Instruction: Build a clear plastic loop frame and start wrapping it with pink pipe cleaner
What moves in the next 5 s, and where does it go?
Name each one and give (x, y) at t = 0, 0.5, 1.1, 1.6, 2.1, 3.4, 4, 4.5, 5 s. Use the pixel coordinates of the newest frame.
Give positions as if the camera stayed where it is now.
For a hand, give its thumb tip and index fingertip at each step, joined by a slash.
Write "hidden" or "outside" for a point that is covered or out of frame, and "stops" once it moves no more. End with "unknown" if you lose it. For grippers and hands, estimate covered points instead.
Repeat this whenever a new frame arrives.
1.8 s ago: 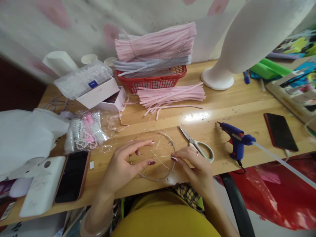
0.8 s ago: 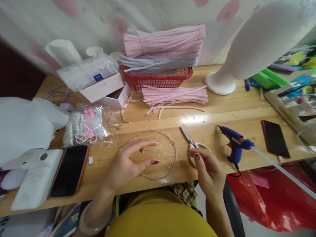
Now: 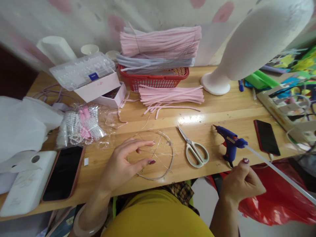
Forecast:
blue hot glue gun: (230, 141) (229, 139) (188, 179) (181, 170) (184, 170) (187, 168) (192, 169) (195, 171) (195, 170)
round wire loop frame: (151, 155) (150, 156) (147, 155) (144, 155) stops
right hand: (242, 161)/(235, 177) (217, 140)/(230, 148) (193, 189)/(201, 183) (182, 175)/(194, 176) (182, 175)/(198, 176) (181, 173)/(191, 172) (183, 174)/(195, 173) (182, 177)/(196, 176) (181, 177)/(192, 174)

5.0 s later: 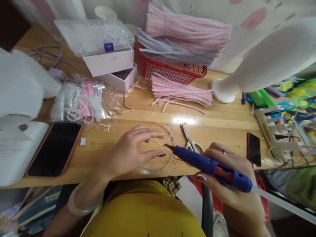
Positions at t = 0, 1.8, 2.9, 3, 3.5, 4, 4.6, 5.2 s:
blue hot glue gun: (212, 168) (234, 141) (222, 140) stops
round wire loop frame: (153, 147) (156, 146) (157, 139) (157, 139) (158, 140) stops
right hand: (192, 172)/(201, 171) (226, 137)/(219, 140) (191, 160)/(185, 158) (191, 159)/(184, 158) (184, 156)/(175, 156) (181, 157)/(174, 156) stops

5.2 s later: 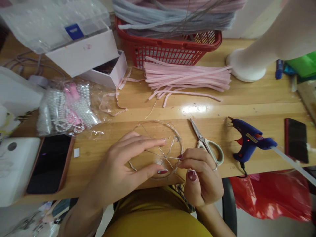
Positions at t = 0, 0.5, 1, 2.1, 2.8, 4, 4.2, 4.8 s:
right hand: (187, 170)/(179, 167) (182, 170)/(176, 167) (183, 168)/(177, 167) (228, 157)/(230, 154) (191, 141)/(190, 140) (189, 141)/(186, 139) (192, 141)/(188, 140) (193, 142)/(191, 138)

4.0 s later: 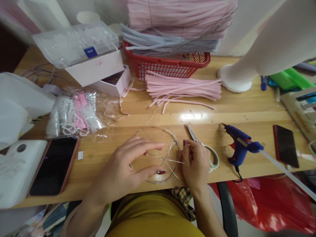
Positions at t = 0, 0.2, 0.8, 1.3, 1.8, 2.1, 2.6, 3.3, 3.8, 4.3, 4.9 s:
round wire loop frame: (156, 155) (155, 155) (156, 155) (156, 155) (156, 154) (157, 154) (157, 154) (156, 155) (157, 156) (155, 156) (158, 162)
left hand: (160, 166)/(163, 148) (159, 165)/(163, 147) (160, 164)/(164, 147) (160, 164)/(163, 147) (160, 165)/(164, 147) (160, 164)/(163, 148) (161, 165)/(164, 150) (159, 163)/(163, 146) (159, 164)/(165, 145) (160, 167)/(164, 142) (108, 150)/(111, 152)
right hand: (186, 145)/(183, 143) (188, 144)/(185, 144) (189, 145)/(187, 142) (196, 144)/(194, 144) (185, 162)/(180, 160) (180, 160)/(178, 166) (181, 160)/(179, 165) (177, 160)/(177, 167) (179, 161)/(177, 167) (182, 156)/(176, 157) (216, 156)/(218, 151)

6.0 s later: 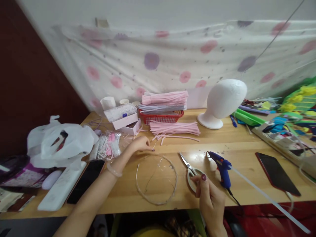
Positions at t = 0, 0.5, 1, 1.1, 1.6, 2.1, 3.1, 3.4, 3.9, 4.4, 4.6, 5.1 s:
short thin wire piece: (154, 148) (140, 139) (126, 92) (123, 90) (147, 125) (163, 152) (157, 165) (157, 166) (155, 166) (152, 166) stops
left hand: (153, 147)/(149, 148) (138, 138)/(139, 139) (131, 89)/(129, 88) (128, 89)/(124, 87) (133, 125)/(134, 120) (144, 144)/(141, 145) (137, 175)/(142, 172) (138, 182)/(144, 178) (138, 182)/(143, 178) (136, 182)/(138, 176) (137, 184)/(138, 180) (136, 184)/(136, 181)
right hand: (202, 177)/(191, 180) (203, 171)/(196, 175) (212, 158)/(203, 159) (202, 143)/(197, 142) (189, 138)/(181, 145) (185, 160)/(180, 165) (179, 162)/(174, 159) (176, 162)/(170, 160) (175, 162)/(168, 160) (171, 162)/(166, 160) (171, 161)/(166, 161) (172, 161)/(168, 159)

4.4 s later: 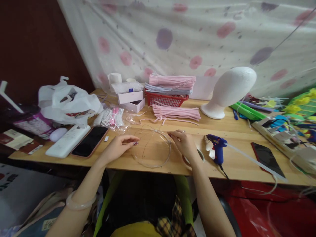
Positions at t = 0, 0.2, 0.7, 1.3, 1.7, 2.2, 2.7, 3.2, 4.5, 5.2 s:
short thin wire piece: (153, 133) (152, 134) (152, 133) (157, 130) (156, 129) (159, 128) (160, 130) (159, 123) (177, 112) (179, 112)
left hand: (137, 144)/(139, 141) (137, 146)/(138, 144) (137, 145)/(137, 144) (141, 143)/(141, 143) (139, 136)/(141, 139) (150, 135)/(152, 124) (159, 139)/(153, 126) (134, 130)/(131, 117) (161, 110)/(159, 107) (165, 110)/(165, 117)
right hand: (171, 135)/(166, 134) (171, 135)/(165, 135) (171, 135)/(168, 134) (175, 134)/(169, 132) (177, 133)/(170, 129) (173, 131)/(166, 128) (170, 132)/(166, 129) (186, 121)/(185, 121) (200, 118)/(197, 115) (196, 118)/(187, 124)

